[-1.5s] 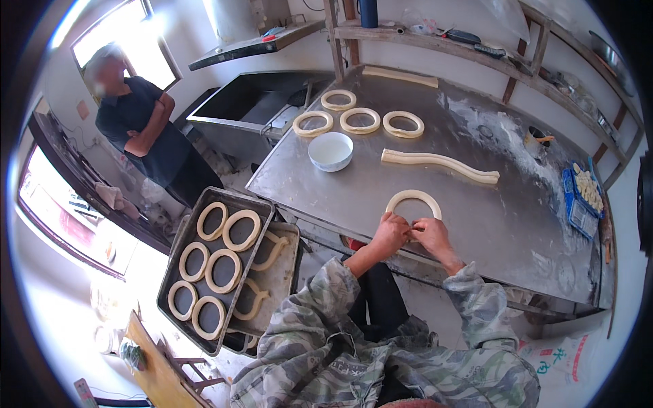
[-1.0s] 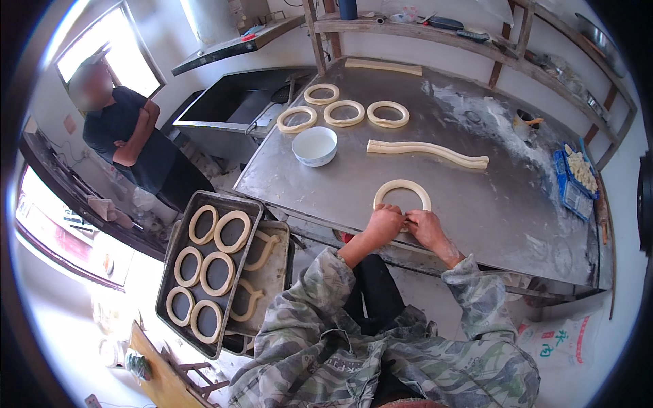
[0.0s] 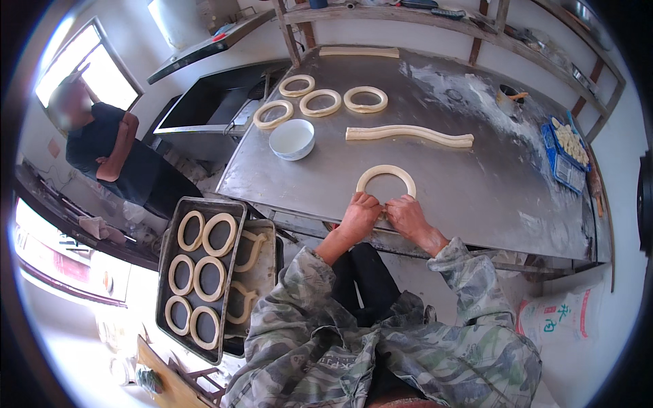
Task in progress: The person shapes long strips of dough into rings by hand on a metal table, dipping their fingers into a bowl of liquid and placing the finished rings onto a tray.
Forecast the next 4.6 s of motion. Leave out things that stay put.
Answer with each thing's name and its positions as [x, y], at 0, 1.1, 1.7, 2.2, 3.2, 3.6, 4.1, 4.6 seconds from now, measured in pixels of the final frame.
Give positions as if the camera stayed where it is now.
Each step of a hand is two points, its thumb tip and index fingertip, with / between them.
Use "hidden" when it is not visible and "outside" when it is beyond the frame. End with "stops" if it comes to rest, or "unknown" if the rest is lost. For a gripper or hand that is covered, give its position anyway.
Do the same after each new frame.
dough ring: [386, 191] [363, 193] stops
left hand: [378, 216]/[380, 210] [337, 196]/[340, 189] [347, 180]/[346, 174] [351, 180]/[349, 174] [349, 178]/[347, 173] [350, 179]/[348, 175] [354, 179]/[352, 175] [358, 179]/[354, 178]
right hand: [388, 214]/[390, 213] [395, 190]/[391, 179] [358, 167]/[356, 154] [311, 154]/[300, 147] [357, 191]/[352, 175] [365, 176]/[362, 163] [364, 175]/[359, 170] [363, 174]/[356, 168]

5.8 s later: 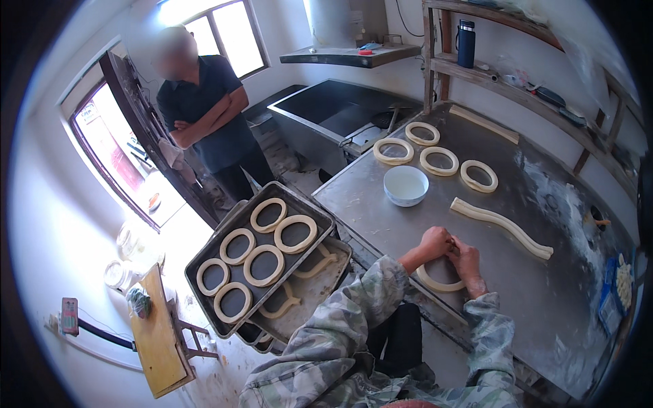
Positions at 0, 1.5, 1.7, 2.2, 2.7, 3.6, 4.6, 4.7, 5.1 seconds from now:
left hand: [451, 246]/[451, 243] [445, 253]/[445, 248] [445, 250]/[443, 246] [442, 249]/[441, 247] [445, 250]/[447, 246] [427, 252]/[425, 247] [428, 278]/[434, 275] [428, 279]/[435, 274] [425, 269]/[426, 260]
right hand: [449, 252]/[452, 235] [454, 262]/[456, 244] [450, 264]/[452, 245] [447, 265]/[449, 247] [457, 255]/[460, 244] [465, 260]/[465, 255] [442, 281]/[442, 276] [443, 282]/[443, 276] [443, 280]/[447, 273]

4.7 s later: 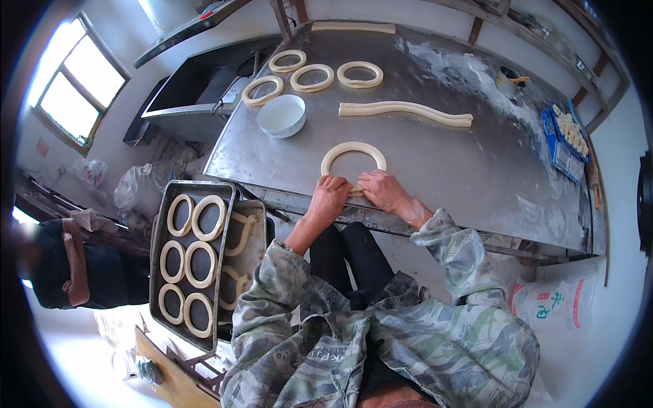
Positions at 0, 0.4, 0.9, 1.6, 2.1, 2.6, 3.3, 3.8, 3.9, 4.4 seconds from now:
dough ring: [354, 169] [351, 170] [351, 169] [412, 77] stops
long piece of dough: [406, 109] [406, 109] [406, 109] [406, 109] [405, 117] [407, 137] [365, 147] [361, 146] [357, 140] [277, 59]
left hand: [346, 195]/[350, 187] [337, 187]/[334, 178] [329, 167]/[331, 165] [376, 105]/[376, 98] [367, 127]/[369, 120] [359, 164]/[357, 158] [325, 172]/[320, 169] [339, 173]/[334, 168] [338, 164]/[335, 162] [270, 106]/[270, 100]
right hand: [362, 190]/[360, 185] [361, 189]/[362, 180] [373, 153]/[371, 152] [439, 107]/[441, 102] [436, 135]/[434, 127] [452, 152]/[454, 154] [406, 167]/[412, 163] [391, 163]/[387, 166] [383, 152]/[378, 153] [291, 78]/[287, 77]

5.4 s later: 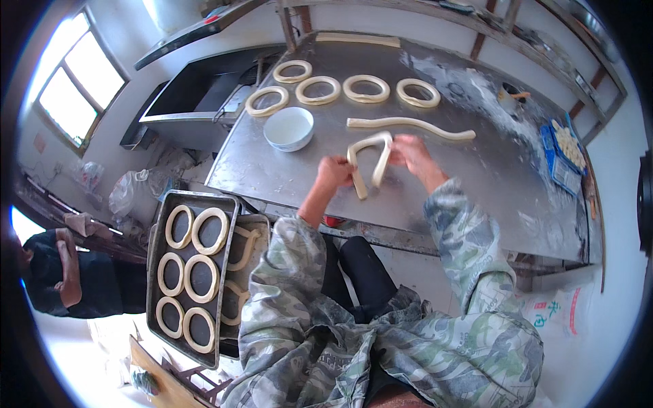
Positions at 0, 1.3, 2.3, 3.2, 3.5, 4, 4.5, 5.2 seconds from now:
long piece of dough: [371, 141] [381, 185] stops
left hand: [351, 166]/[348, 166] [374, 213]/[374, 204] [377, 209]/[377, 206] [381, 211]/[382, 208] [382, 209]/[382, 208] [383, 208]/[384, 201] [387, 211]/[389, 204] [389, 211]/[390, 205]
right hand: [386, 141]/[383, 140] [399, 210]/[398, 205] [396, 206]/[397, 206] [394, 206]/[390, 206] [394, 206]/[389, 205] [396, 209]/[391, 207] stops

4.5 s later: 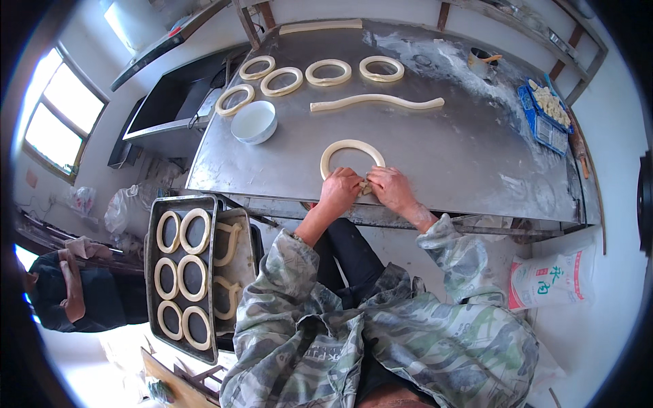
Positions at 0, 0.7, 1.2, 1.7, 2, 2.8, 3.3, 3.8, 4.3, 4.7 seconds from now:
left hand: [360, 188]/[362, 180] [362, 188]/[363, 182] [360, 189]/[359, 181] [360, 189]/[363, 183] [361, 188]/[363, 183] [348, 193]/[349, 187] [343, 186]/[340, 180] [328, 163]/[323, 157] [320, 178]/[328, 170] [336, 152]/[336, 146]
right hand: [371, 181]/[369, 175] [367, 184]/[366, 179] [362, 184]/[361, 177] [371, 185]/[364, 173] [372, 186]/[366, 177] [362, 188]/[364, 190] [359, 181]/[360, 176] [370, 146]/[374, 140] [388, 169]/[384, 157] [355, 146]/[356, 142]

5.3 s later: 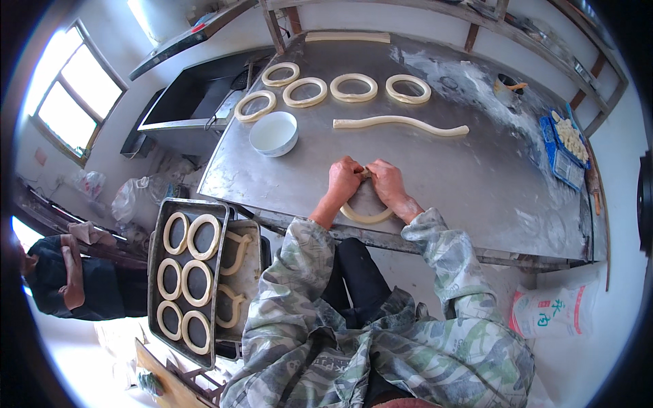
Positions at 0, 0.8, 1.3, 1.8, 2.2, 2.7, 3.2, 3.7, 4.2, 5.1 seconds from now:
left hand: [361, 175]/[360, 169] [368, 172]/[366, 171] [374, 175]/[374, 173] [374, 172]/[372, 168] [370, 174]/[370, 170] [367, 177]/[365, 174] [366, 181]/[364, 173] [363, 179]/[361, 176] [362, 177]/[360, 176] [365, 175]/[366, 172]
right hand: [371, 172]/[367, 172] [372, 168]/[365, 162] [378, 167]/[375, 152] [370, 178]/[367, 162] [369, 178]/[364, 161] [375, 176]/[362, 160] [384, 182]/[373, 161] [375, 190]/[370, 167] [370, 194]/[368, 173] [380, 182]/[378, 168]

